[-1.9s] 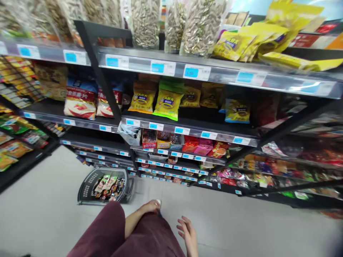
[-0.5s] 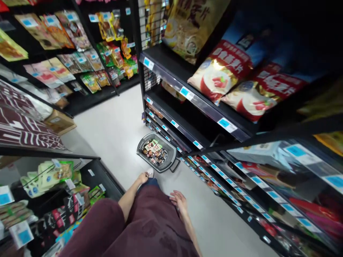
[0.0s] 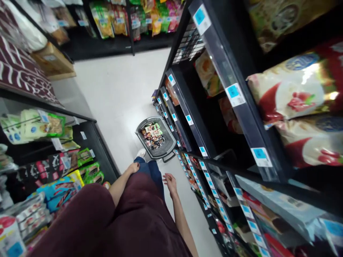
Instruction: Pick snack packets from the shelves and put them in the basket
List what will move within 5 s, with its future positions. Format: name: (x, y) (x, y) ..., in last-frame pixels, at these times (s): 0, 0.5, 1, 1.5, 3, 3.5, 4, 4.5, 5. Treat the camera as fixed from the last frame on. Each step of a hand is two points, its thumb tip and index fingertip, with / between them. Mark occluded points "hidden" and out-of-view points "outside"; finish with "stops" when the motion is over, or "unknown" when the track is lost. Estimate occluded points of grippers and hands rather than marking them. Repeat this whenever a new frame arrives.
dark red snack packet: hidden hidden (157, 141) hidden (173, 192) (194, 256) outside outside outside
left hand: (141, 166)/(139, 167) (150, 172)/(145, 169) (151, 169)/(147, 161) (148, 171)/(145, 166) (177, 189)/(174, 178) (201, 256)/(196, 246) outside outside outside
right hand: (165, 175)/(165, 174) (164, 145)/(164, 146) (158, 140)/(157, 140) unknown

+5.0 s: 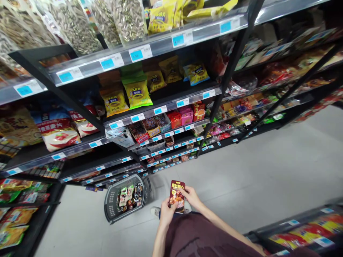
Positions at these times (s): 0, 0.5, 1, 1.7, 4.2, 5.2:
dark red snack packet: (177, 196) (176, 197) (176, 199) (178, 201) (183, 188) (193, 178)
right hand: (180, 188)/(178, 192) (178, 193)/(176, 194) (179, 192)/(177, 193) (180, 195)/(178, 196) (187, 183)/(185, 185) (196, 175)/(193, 177)

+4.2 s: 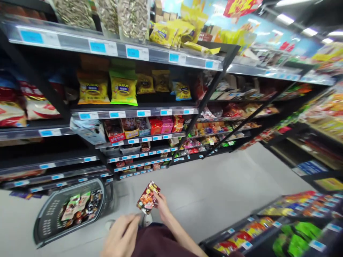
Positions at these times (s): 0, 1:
dark red snack packet: (149, 198) (161, 187)
right hand: (154, 192)/(152, 194) (164, 184)/(162, 186)

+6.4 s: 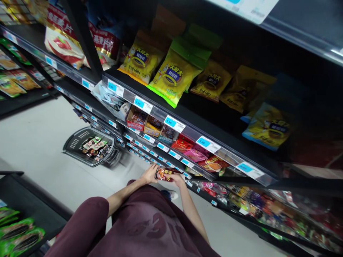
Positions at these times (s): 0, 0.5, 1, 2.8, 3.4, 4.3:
dark red snack packet: (165, 174) (165, 174) (166, 171) (165, 161) (163, 155) (160, 153)
left hand: (157, 181)/(160, 168) (156, 181)/(159, 168) (157, 179)/(158, 166) (160, 170)/(158, 157) (164, 162)/(158, 153) (164, 159)/(155, 153)

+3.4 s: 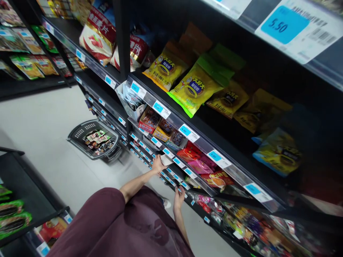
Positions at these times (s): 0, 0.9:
right hand: (177, 187)/(180, 186) (169, 194)/(173, 192)

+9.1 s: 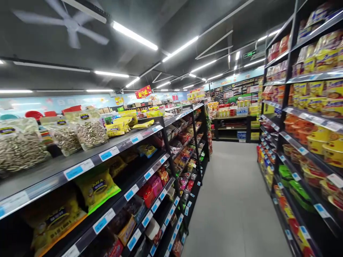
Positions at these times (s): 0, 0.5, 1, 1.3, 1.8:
white and green snack packet: hidden (189, 250) (195, 237) outside outside

